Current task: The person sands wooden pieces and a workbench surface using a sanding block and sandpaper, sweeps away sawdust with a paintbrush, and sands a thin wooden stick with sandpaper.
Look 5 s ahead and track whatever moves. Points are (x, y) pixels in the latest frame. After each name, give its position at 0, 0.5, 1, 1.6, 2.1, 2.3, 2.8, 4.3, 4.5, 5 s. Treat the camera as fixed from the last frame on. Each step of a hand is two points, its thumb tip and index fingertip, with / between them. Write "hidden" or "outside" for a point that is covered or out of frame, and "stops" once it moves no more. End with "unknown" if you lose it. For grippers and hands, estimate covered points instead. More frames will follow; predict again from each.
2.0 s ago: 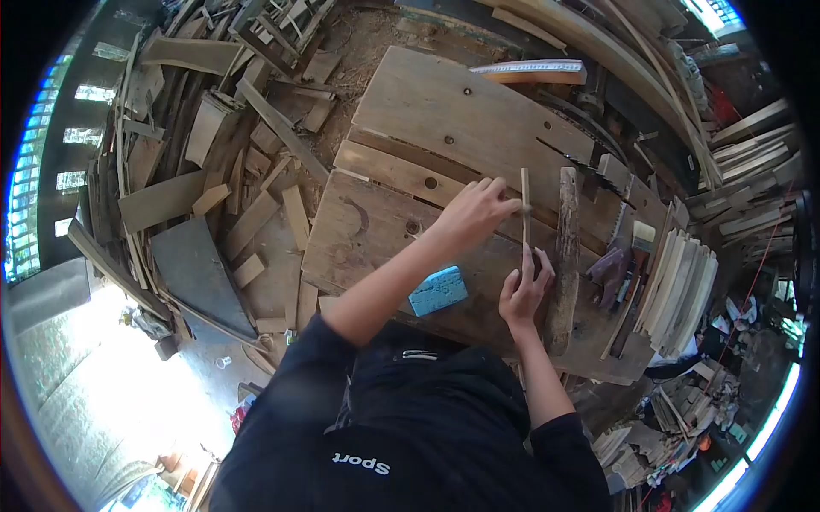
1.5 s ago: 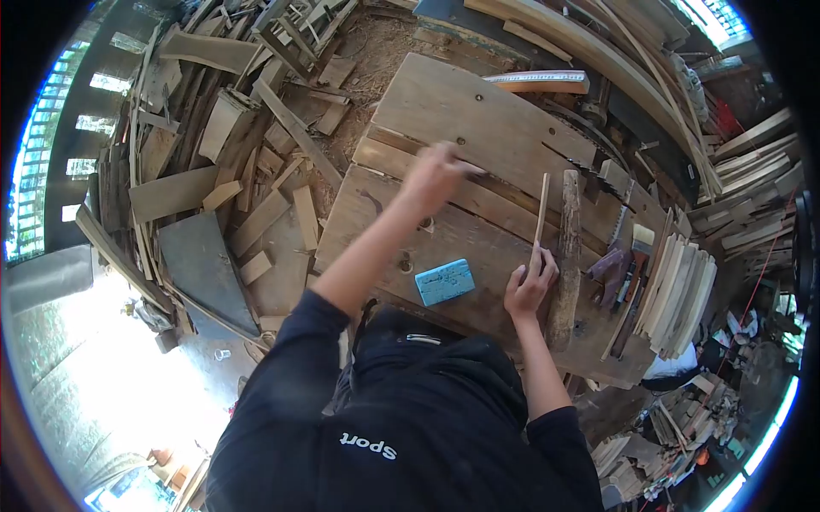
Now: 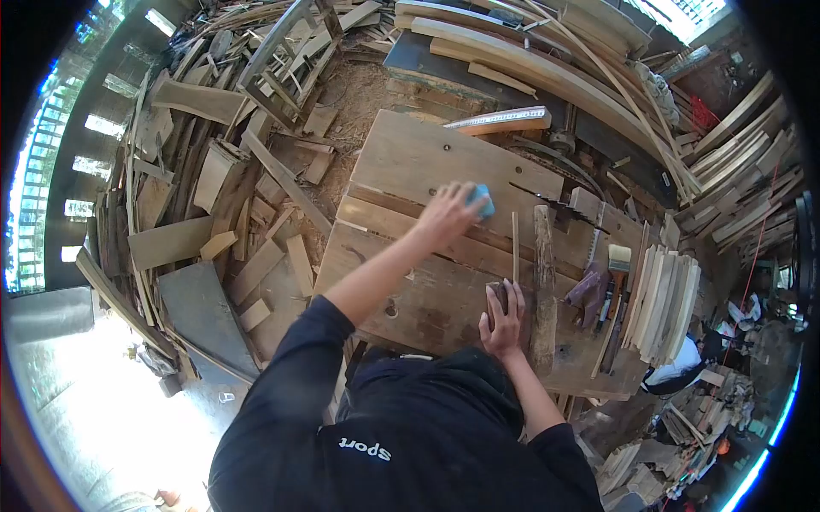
blue sanding block: (478, 201) (410, 123) (470, 163) (498, 243) (451, 222) (368, 192) (448, 246) (365, 292) (399, 322) (392, 305)
left hand: (474, 215)/(483, 194) (414, 135)/(419, 121) (461, 181)/(470, 163) (486, 244)/(489, 235) (443, 227)/(439, 211) (359, 194)/(359, 182) (451, 251)/(429, 251) (367, 295)/(348, 298) (403, 327)/(380, 326) (384, 311)/(381, 295)
right hand: (486, 316)/(490, 288) (486, 315)/(491, 289) (489, 315)/(492, 288) (489, 315)/(494, 287) (490, 314)/(494, 287) (490, 314)/(494, 287) (488, 315)/(493, 288) (488, 315)/(492, 287) (489, 315)/(493, 287) (449, 303)/(457, 269)

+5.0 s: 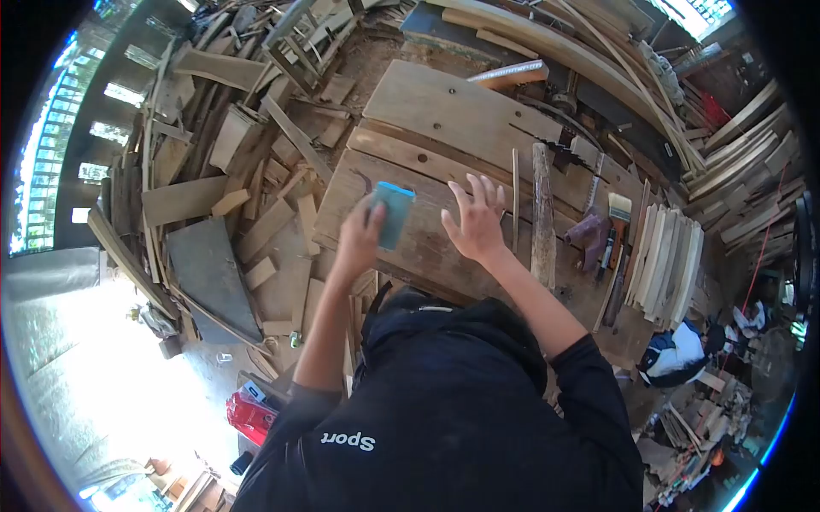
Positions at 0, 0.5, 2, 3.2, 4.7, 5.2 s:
blue sanding block: (391, 214) (462, 218) (474, 233) (452, 253) (434, 250) (434, 250)
small folded sandpaper: (495, 222) (497, 223) (497, 223) (450, 227) (439, 228) (439, 228)
orange-handled paintbrush: (618, 224) (618, 224) (631, 214) (382, 158) (436, 59) (426, 107)
left hand: (381, 205)/(381, 197) (475, 231)/(461, 191) (491, 247)/(467, 217) (441, 269)/(448, 235) (368, 204)/(359, 176) (366, 202)/(355, 178)
right hand: (446, 214)/(455, 182) (424, 207)/(428, 178) (628, 221)/(632, 227) (379, 165)/(393, 159) (427, 53)/(444, 50) (438, 84)/(455, 83)

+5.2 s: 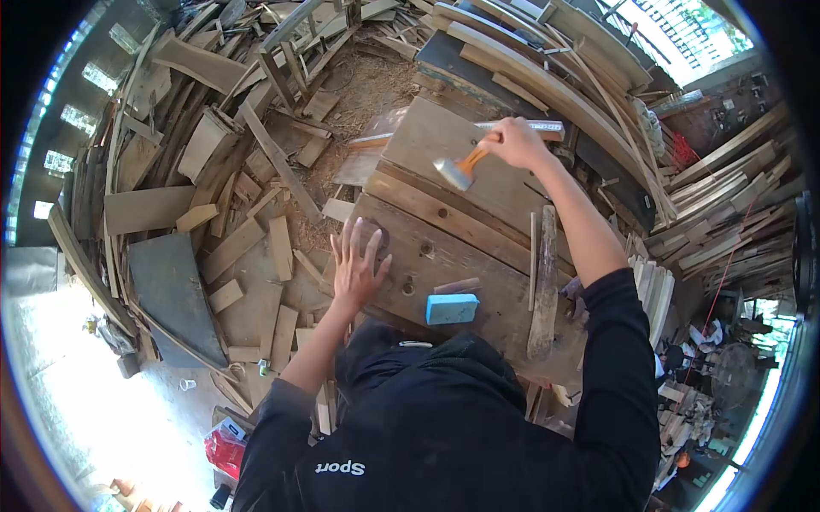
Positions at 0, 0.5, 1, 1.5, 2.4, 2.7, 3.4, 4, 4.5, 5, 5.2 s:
blue sanding block: (452, 308) (452, 308) (517, 333) (522, 344) (516, 338) (515, 338) (508, 335) stops
small folded sandpaper: (457, 285) (457, 285) (509, 309) (506, 311) (500, 315) stops
orange-handled paintbrush: (464, 166) (503, 206) (511, 197) (467, 304) (441, 257) (458, 286) (436, 258) (374, 270) (473, 349) (392, 340) (408, 367)
left hand: (388, 259)/(378, 232) (450, 310)/(434, 278) (508, 328)/(501, 297) (486, 316)/(479, 299) (431, 263)/(421, 266) (446, 284)/(433, 287) (411, 255)/(402, 263) (366, 296)/(356, 295) (442, 354)/(434, 351) (373, 357)/(364, 360) (390, 373)/(382, 374)
right hand: (482, 146)/(496, 146) (530, 184)/(536, 189) (515, 194)/(520, 195) (480, 314)/(487, 302) (525, 324)/(526, 321) (524, 321)/(525, 316) (524, 318)/(520, 316) (519, 267)/(502, 272) (516, 266)/(499, 270) (501, 281)/(492, 283) (495, 287)/(487, 287)

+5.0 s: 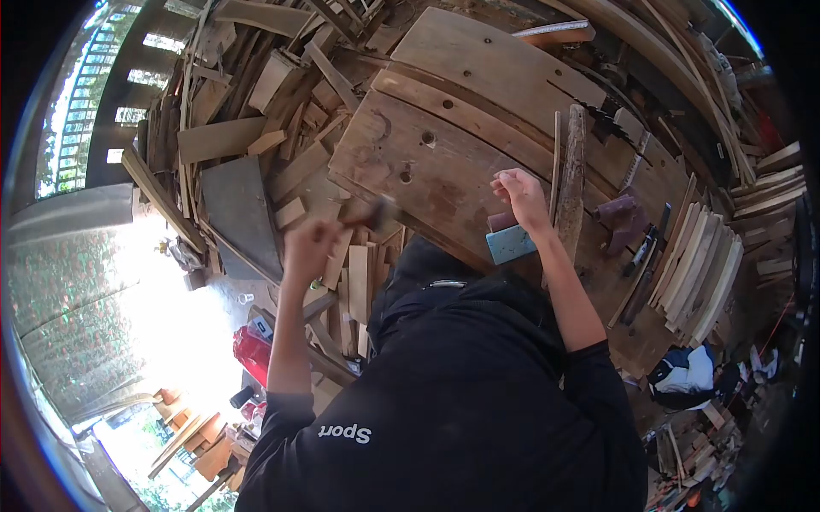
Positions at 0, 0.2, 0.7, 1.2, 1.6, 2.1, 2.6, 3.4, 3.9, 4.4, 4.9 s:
blue sanding block: (511, 243) (511, 243) (511, 243) (511, 243) (511, 243) (511, 243) (511, 243) (511, 243) (522, 239) (459, 216) (499, 241)
small folded sandpaper: (504, 220) (504, 220) (504, 220) (504, 220) (504, 220) (504, 220) (504, 220) (504, 220) (525, 216) (448, 193) (492, 217)
orange-handled paintbrush: (365, 216) (393, 259) (442, 240) (427, 182) (368, 154) (457, 235) (480, 153) (475, 144) (573, 144) (607, 260) (602, 260)
left hand: (338, 228)/(334, 233) (370, 259)/(364, 262) (391, 233)/(387, 234) (370, 179)/(366, 195) (376, 166)/(364, 177) (440, 157)/(446, 173) (405, 137)/(461, 132) (478, 162)/(496, 136) (525, 242)/(523, 203) (473, 224)/(452, 182) (500, 240)/(494, 197)
right hand: (502, 174)/(495, 178) (496, 181)/(491, 184) (462, 187)/(467, 169) (439, 171)/(421, 158) (501, 134)/(451, 141) (450, 191)/(436, 201) (494, 142)/(495, 142) (483, 132)/(483, 130) (603, 157)/(598, 148) (629, 280)/(635, 284) (555, 213)/(589, 187)

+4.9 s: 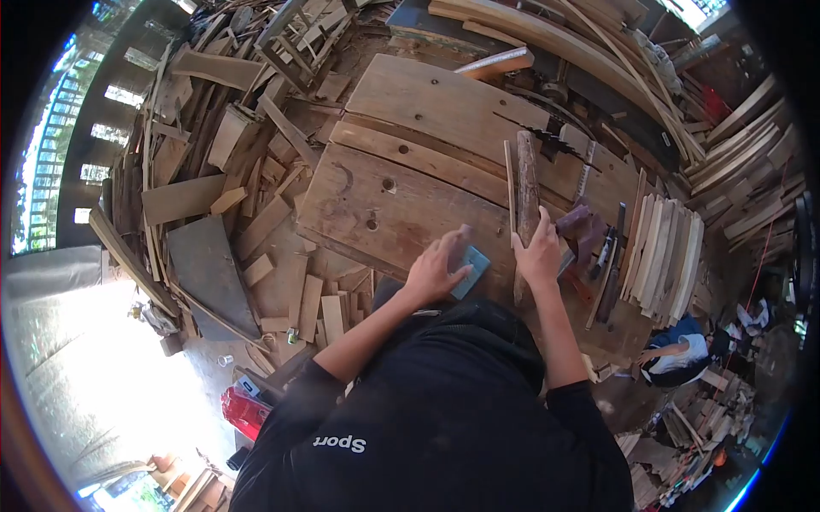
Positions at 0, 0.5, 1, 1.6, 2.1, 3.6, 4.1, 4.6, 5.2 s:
thin wooden stick: (510, 192) (510, 192) (510, 192) (507, 175) (410, 129) (416, 182) (428, 190) (441, 191) (441, 191)
thick rough wooden piece: (528, 215) (488, 195) (409, 203) (392, 165) (386, 171) (374, 174) (381, 173) (390, 178) (391, 179)
left hand: (469, 270)/(457, 231) (427, 256)/(403, 213) (376, 248)/(356, 236) (391, 214)/(366, 200) (390, 215)/(371, 193) (366, 213)/(345, 183) (367, 214)/(355, 202) (377, 210)/(367, 185) (377, 209)/(368, 184)
right hand: (516, 235)/(544, 205) (502, 241)/(515, 205) (421, 206)/(410, 192) (510, 203)/(522, 203) (432, 173)/(442, 180) (430, 216)/(440, 217) (449, 222)/(458, 220) (404, 198)/(405, 185) (330, 143)/(391, 316)

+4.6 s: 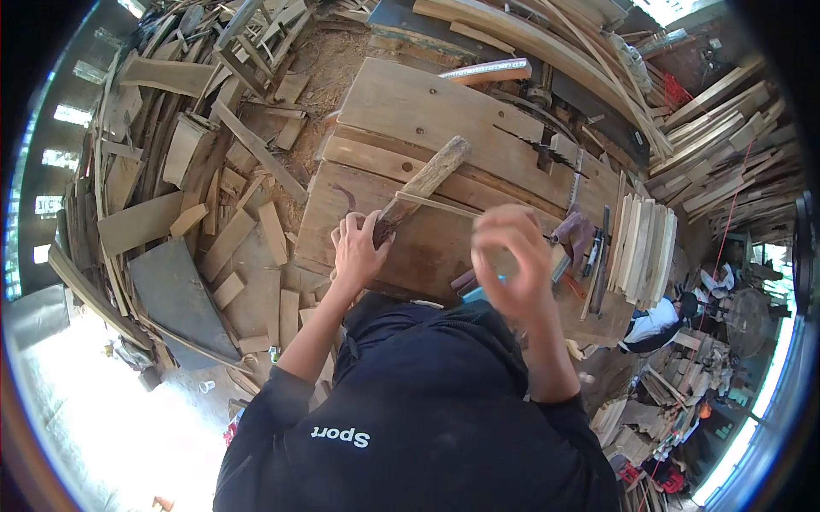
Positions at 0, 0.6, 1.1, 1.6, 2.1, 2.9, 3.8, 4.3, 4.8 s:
thick rough wooden piece: (404, 202) (403, 203) (404, 201) (402, 202) (394, 171) (456, 93) (475, 98) stops
left hand: (392, 237)/(378, 211) (392, 237)/(378, 210) (396, 234)/(380, 208) (400, 225)/(383, 207) (386, 194)/(376, 158) (437, 98)/(445, 77) (418, 192)/(415, 168) (398, 236)/(395, 212) (424, 209)/(422, 192)
right hand: (479, 254)/(482, 242) (719, 399)/(644, 419) (735, 396)/(675, 415) (711, 340)/(648, 352) (594, 176)/(584, 193) (551, 234)/(554, 237) (591, 243)/(595, 245) (573, 241)/(588, 239) (581, 242)/(585, 243)

